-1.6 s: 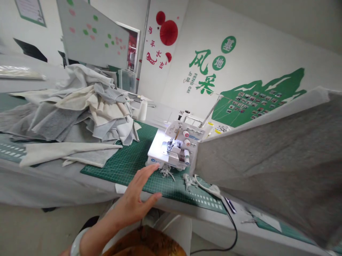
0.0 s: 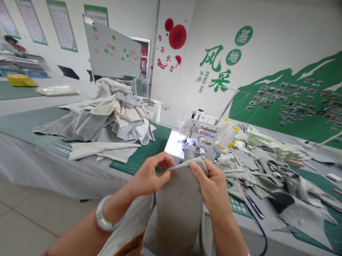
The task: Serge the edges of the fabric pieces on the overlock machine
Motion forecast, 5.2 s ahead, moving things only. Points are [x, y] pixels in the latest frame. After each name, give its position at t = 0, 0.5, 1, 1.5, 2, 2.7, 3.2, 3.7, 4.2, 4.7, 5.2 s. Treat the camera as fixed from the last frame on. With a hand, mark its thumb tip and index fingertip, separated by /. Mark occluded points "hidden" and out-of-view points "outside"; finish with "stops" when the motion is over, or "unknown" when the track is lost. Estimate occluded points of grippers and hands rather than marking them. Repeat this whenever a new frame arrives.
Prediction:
gray fabric piece: [179, 210] [172, 204] [182, 202] [173, 193] [168, 199] [158, 183] [161, 186] [149, 172] [139, 163] [138, 164] [136, 162]
left hand: [172, 173]/[173, 171] [182, 177]/[177, 176] [149, 176]/[151, 179] [142, 158]/[145, 155] [169, 174]/[173, 158] [178, 146]/[175, 146] [144, 166]/[146, 164] [153, 138]/[159, 132] [178, 157]/[182, 153] stops
right hand: [190, 163]/[195, 176] [191, 166]/[191, 177] [221, 166]/[218, 183] [227, 167]/[219, 172] [180, 158]/[178, 171] [182, 149]/[181, 152] [183, 152]/[182, 154] stops

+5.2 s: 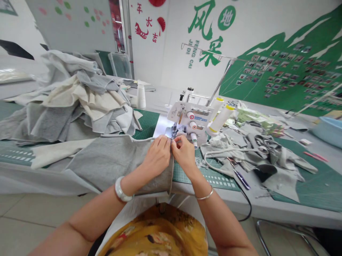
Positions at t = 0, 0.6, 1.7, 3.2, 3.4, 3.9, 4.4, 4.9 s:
gray fabric piece: [116, 162] [116, 162] [117, 161] [135, 167] [135, 171] [120, 159] stops
left hand: [169, 148]/[172, 142] [166, 149]/[173, 142] [168, 151]/[172, 141] [180, 104]/[176, 106] [162, 107]/[163, 111] [169, 143]/[174, 139] stops
right hand: [173, 141]/[174, 142] [174, 143]/[171, 141] [173, 146]/[171, 141] [170, 146]/[171, 143] [170, 146]/[172, 143] [171, 148]/[171, 141] stops

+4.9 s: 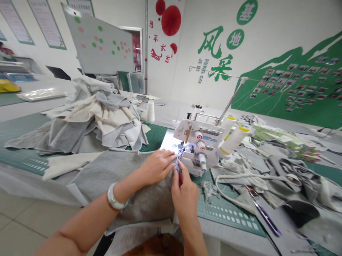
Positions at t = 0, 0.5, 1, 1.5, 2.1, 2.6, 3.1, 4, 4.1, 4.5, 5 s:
gray fabric piece: [122, 176] [122, 174] [131, 190] [123, 175] [122, 173] [124, 172] [124, 171] [126, 169] [129, 169] [128, 167] [129, 166]
left hand: [175, 165]/[178, 158] [175, 164]/[180, 160] [174, 160]/[178, 155] [172, 164]/[177, 157] [173, 167]/[176, 162] [172, 169]/[175, 158] [170, 168]/[176, 161] [169, 173]/[175, 165] [170, 177]/[176, 168] [168, 174]/[174, 163] [166, 169]/[175, 161]
right hand: [178, 172]/[178, 163] [178, 177]/[179, 177] [177, 179]/[177, 180] [174, 181]/[174, 184] [169, 191]/[166, 192] [166, 201]/[162, 203] [162, 204]/[161, 214] [166, 198]/[160, 199] [167, 198]/[161, 200] [166, 198]/[161, 198] [167, 195]/[161, 201]

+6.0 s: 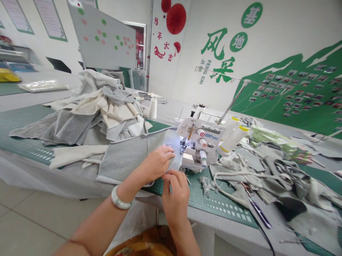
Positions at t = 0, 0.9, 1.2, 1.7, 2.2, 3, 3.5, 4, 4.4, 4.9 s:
gray fabric piece: [136, 156] [137, 154] [137, 154] [137, 154] [137, 153] [137, 153] [137, 153] [136, 157] [149, 171] [150, 182]
left hand: [167, 159]/[176, 157] [174, 158]/[179, 160] [175, 158]/[179, 159] [179, 159]/[178, 155] [177, 157]/[180, 152] [173, 152]/[179, 146] [160, 157]/[167, 152] [137, 180]/[141, 182] [169, 196]/[173, 194] [186, 123]/[184, 127]
right hand: [168, 177]/[162, 180] [171, 170]/[166, 171] [172, 168]/[167, 167] [172, 173]/[167, 166] [171, 171]/[168, 163] [170, 171]/[168, 164] [167, 170]/[167, 154] [169, 171]/[162, 153] [176, 175]/[169, 166] [174, 178]/[170, 173]

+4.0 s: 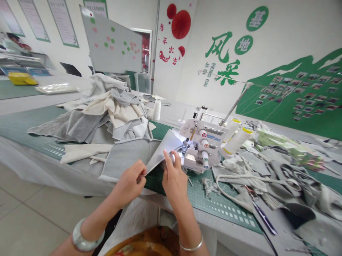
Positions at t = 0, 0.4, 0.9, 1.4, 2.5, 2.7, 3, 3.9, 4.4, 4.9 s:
gray fabric piece: [140, 155] [152, 169] [153, 179] [153, 176] [150, 184] [149, 186] [150, 185] [152, 179] [153, 177] [152, 175]
left hand: [141, 177]/[144, 178] [171, 192]/[175, 190] [189, 124]/[187, 128] [193, 121]/[193, 126] [179, 159]/[184, 157] [178, 162]/[185, 160] [180, 162]/[187, 159] [174, 146]/[178, 146] [191, 114]/[186, 121] unknown
right hand: [171, 170]/[165, 152] [178, 174]/[172, 165] [176, 177]/[172, 171] [177, 177]/[171, 170] [172, 183]/[163, 178] [171, 186]/[162, 181] [172, 187]/[163, 180] [177, 184]/[167, 174] [177, 186]/[167, 174] [177, 187]/[167, 175]

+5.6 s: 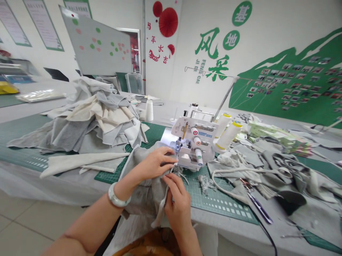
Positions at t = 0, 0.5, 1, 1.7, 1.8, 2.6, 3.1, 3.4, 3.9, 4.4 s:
gray fabric piece: [147, 191] [147, 192] [150, 189] [149, 189] [149, 189] [148, 190] [148, 192] [147, 190] [148, 186] [150, 184]
left hand: [173, 164]/[180, 162] [174, 165]/[179, 163] [171, 165]/[178, 161] [173, 163]/[177, 157] [173, 163]/[177, 157] [171, 167]/[178, 161] [167, 165]/[175, 162] [162, 164]/[175, 160] [166, 158]/[172, 156] [147, 166]/[142, 154]
right hand: [172, 188]/[163, 179] [169, 171]/[169, 174] [173, 173]/[169, 176] [172, 173]/[169, 172] [170, 172]/[169, 173] [175, 178]/[171, 174] [171, 184]/[167, 179] [170, 181]/[165, 178] [169, 177]/[164, 174] [175, 181]/[167, 171]

